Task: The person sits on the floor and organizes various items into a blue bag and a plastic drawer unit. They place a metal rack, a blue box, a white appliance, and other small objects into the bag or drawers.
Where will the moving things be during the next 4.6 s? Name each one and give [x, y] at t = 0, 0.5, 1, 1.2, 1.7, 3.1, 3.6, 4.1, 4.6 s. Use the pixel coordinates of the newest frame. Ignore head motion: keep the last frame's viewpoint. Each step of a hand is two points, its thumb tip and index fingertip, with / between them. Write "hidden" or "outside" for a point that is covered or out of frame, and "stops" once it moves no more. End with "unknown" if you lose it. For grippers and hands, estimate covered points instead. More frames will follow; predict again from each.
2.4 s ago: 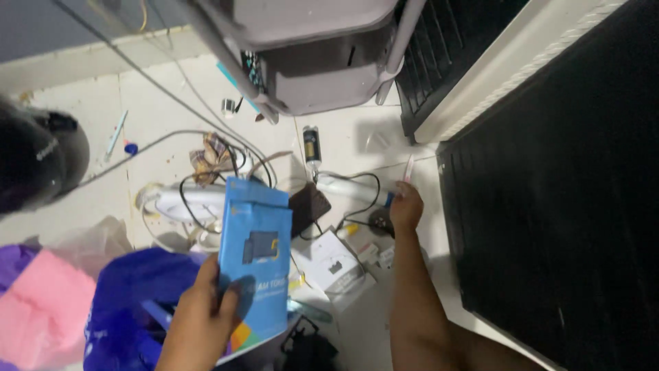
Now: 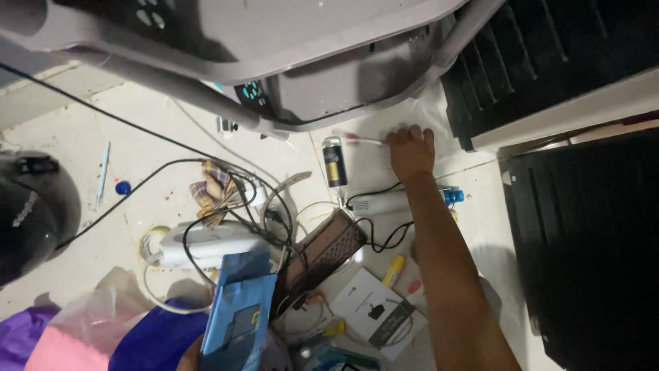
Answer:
blue flat box: hidden hidden [217, 358] [278, 367] [370, 346] outside stops
blue tote bag: [160, 338] [160, 338] [160, 338] [160, 338] [160, 338] outside outside outside [226, 327]
thin white and red toothbrush: [366, 140] [299, 175] [346, 208] [339, 211] [342, 239] outside outside outside outside
small black bottle with silver cap: [334, 163] [325, 153] [364, 202] [359, 208] [368, 230] outside outside hidden hidden
white hair straightener with blue end: [396, 202] [396, 202] [396, 202] [396, 202] [424, 224] outside outside outside outside
black power cable: [383, 232] [383, 232] [383, 232] [383, 232] [383, 232] [383, 232] [383, 232] [290, 299] [323, 290]
right hand: [397, 147]/[395, 140] [316, 184]/[331, 159] [378, 221]/[369, 184] [379, 230]/[352, 191] [389, 242]/[362, 209] outside outside [297, 304]/[290, 295] [302, 316]/[294, 300]

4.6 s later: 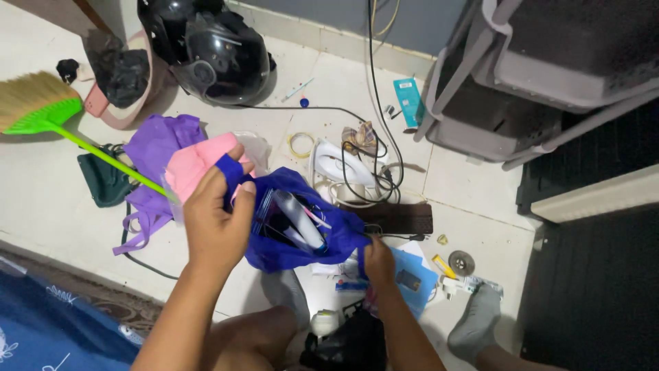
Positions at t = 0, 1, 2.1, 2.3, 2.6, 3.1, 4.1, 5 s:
blue tote bag: [299, 227] [304, 237] [311, 225] [312, 227] [299, 227] [226, 245] [266, 257] [275, 266]
black power cable: [396, 236] [385, 223] [293, 212] [291, 201] [175, 296] stops
pale pink folded pouch: [329, 268] [329, 268] [329, 268] [329, 268] [329, 268] [329, 268] [327, 223] [167, 131]
left hand: [249, 185]/[250, 166] [313, 211]/[299, 222] [272, 195]/[281, 186] [273, 202]/[274, 201] [255, 192]/[243, 212] [131, 179]/[127, 172] [207, 165]/[212, 161] [206, 200]/[194, 214]
right hand: [370, 244]/[368, 234] [402, 225]/[407, 208] [280, 226]/[289, 229] [301, 245]/[292, 234] [350, 241]/[359, 235] [266, 224]/[266, 220] [339, 262]/[344, 264] [292, 297]/[282, 272]

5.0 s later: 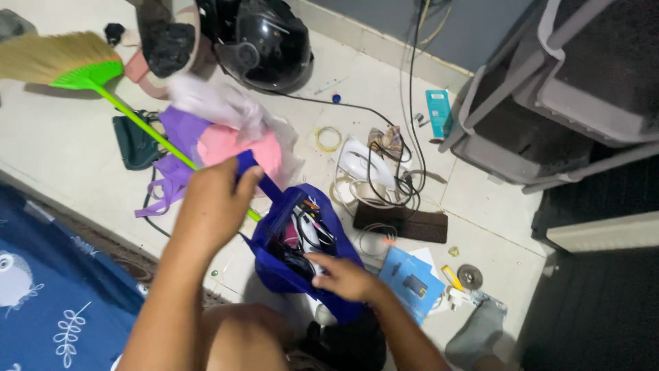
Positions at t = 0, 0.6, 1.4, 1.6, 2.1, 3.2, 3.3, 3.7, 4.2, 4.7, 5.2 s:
blue tote bag: [304, 247] [320, 220] [319, 214] [316, 215] [309, 201] [286, 198] [293, 193] [281, 161] [274, 149] [293, 212] [312, 235]
wide whitish tape roll: [345, 192] [349, 182] [295, 244] [286, 244] stops
thin white tape roll: hidden hidden [345, 182] [345, 182] [360, 196] [286, 232] [285, 210] stops
thin yellow tape roll: [328, 138] [328, 138] [328, 138] [328, 138] [328, 138] [328, 138] [328, 138] [327, 133] [310, 155] [310, 206] [309, 211]
left hand: [262, 172]/[245, 185] [214, 169]/[233, 138] [271, 187]/[265, 138] [223, 155]/[213, 129] [220, 149]/[208, 121] [225, 178]/[250, 141] [213, 167]/[238, 136] [201, 137]/[209, 122] [222, 131]/[227, 110] [229, 145]/[236, 123] [239, 156]/[237, 147]
right hand: [315, 280]/[306, 255] [360, 208]/[352, 183] [328, 236]/[321, 214] [360, 186]/[354, 181] [352, 215]/[347, 206] [314, 251]/[311, 255] [329, 210]/[320, 214] [319, 158]/[321, 160] [317, 169]/[318, 164] [306, 235]/[298, 225] [358, 271]/[366, 248]

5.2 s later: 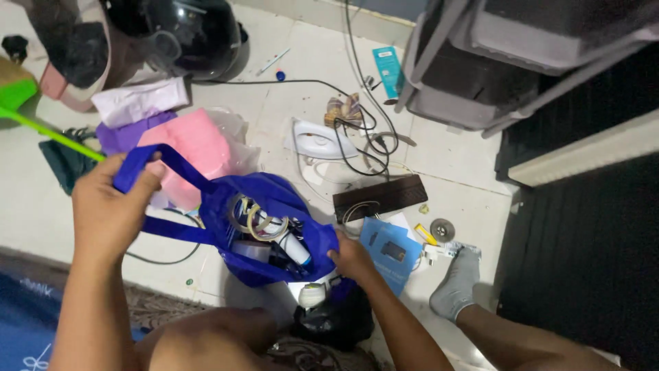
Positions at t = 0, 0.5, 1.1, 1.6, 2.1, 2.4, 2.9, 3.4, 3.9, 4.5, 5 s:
blue tote bag: [266, 229] [246, 217] [253, 202] [274, 178] [280, 270] stops
white clothes iron with cord: [322, 140] [322, 140] [322, 140] [308, 148] [351, 126] [425, 95] [324, 85] [343, 48] [377, 155] [425, 234] [292, 100]
left hand: [157, 166]/[155, 156] [120, 173]/[115, 177] [165, 174]/[131, 162] [164, 185]/[141, 141] [343, 203]/[316, 131] [405, 166]/[397, 134] [341, 139]/[322, 124] [356, 115]/[343, 99] [351, 190]/[360, 151] [408, 268]/[404, 220] [261, 128]/[269, 134]
right hand: [329, 252]/[334, 228] [271, 245]/[268, 215] [316, 192]/[315, 179] [316, 162]/[318, 152] [329, 150]/[354, 154] [543, 90]/outside [399, 177]/[394, 141] [433, 180]/[431, 184] [486, 150]/[496, 142] [497, 145]/[483, 137] [378, 205]/[372, 197]

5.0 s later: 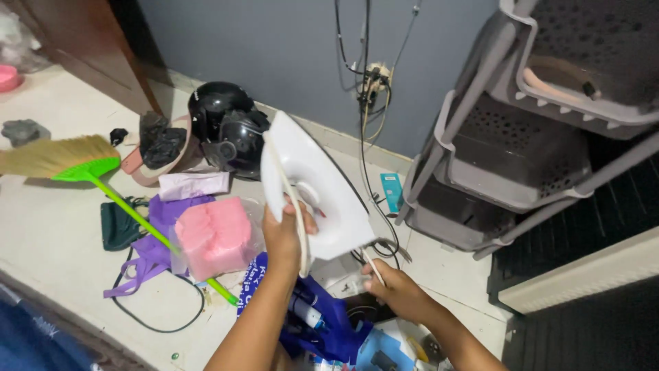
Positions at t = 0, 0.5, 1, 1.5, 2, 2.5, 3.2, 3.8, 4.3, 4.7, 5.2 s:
white clothes iron with cord: [312, 191] [270, 188] [303, 198] [366, 261] [400, 321] [325, 217] [414, 327] [292, 198] [299, 263] [362, 276] [366, 294]
left hand: [288, 202]/[292, 209] [229, 195]/[248, 205] [290, 203]/[274, 194] [375, 274]/[367, 231] [357, 329]/[373, 301] [329, 241]/[311, 223] [376, 355]/[371, 316] [289, 203]/[264, 196] [333, 292]/[324, 260] [363, 282]/[356, 263] [383, 289]/[382, 269]
right hand: [367, 284]/[363, 277] [382, 262]/[378, 263] [400, 268]/[393, 266] [382, 303]/[390, 305] [429, 252]/[436, 262] [387, 302]/[398, 310] [396, 281]/[387, 271] [396, 288]/[408, 289] [516, 254]/[514, 249] unknown

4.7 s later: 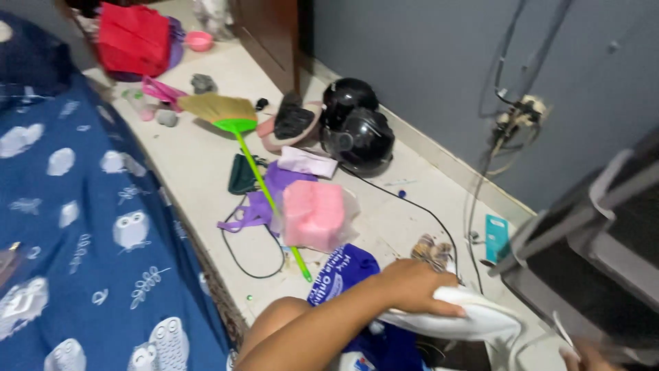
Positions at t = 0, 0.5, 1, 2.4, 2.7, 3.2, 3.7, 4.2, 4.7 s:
white clothes iron with cord: [458, 314] [449, 334] [432, 313] [441, 273] [440, 286] [439, 324] [492, 349] [478, 313] [463, 314]
left hand: [461, 320]/[452, 298] [478, 338]/[479, 317] [441, 355]/[441, 314] [443, 265]/[417, 251] [447, 278]/[420, 260] [457, 345]/[442, 327] [471, 355]/[446, 322] [467, 309]/[474, 264] [476, 326]/[460, 285]

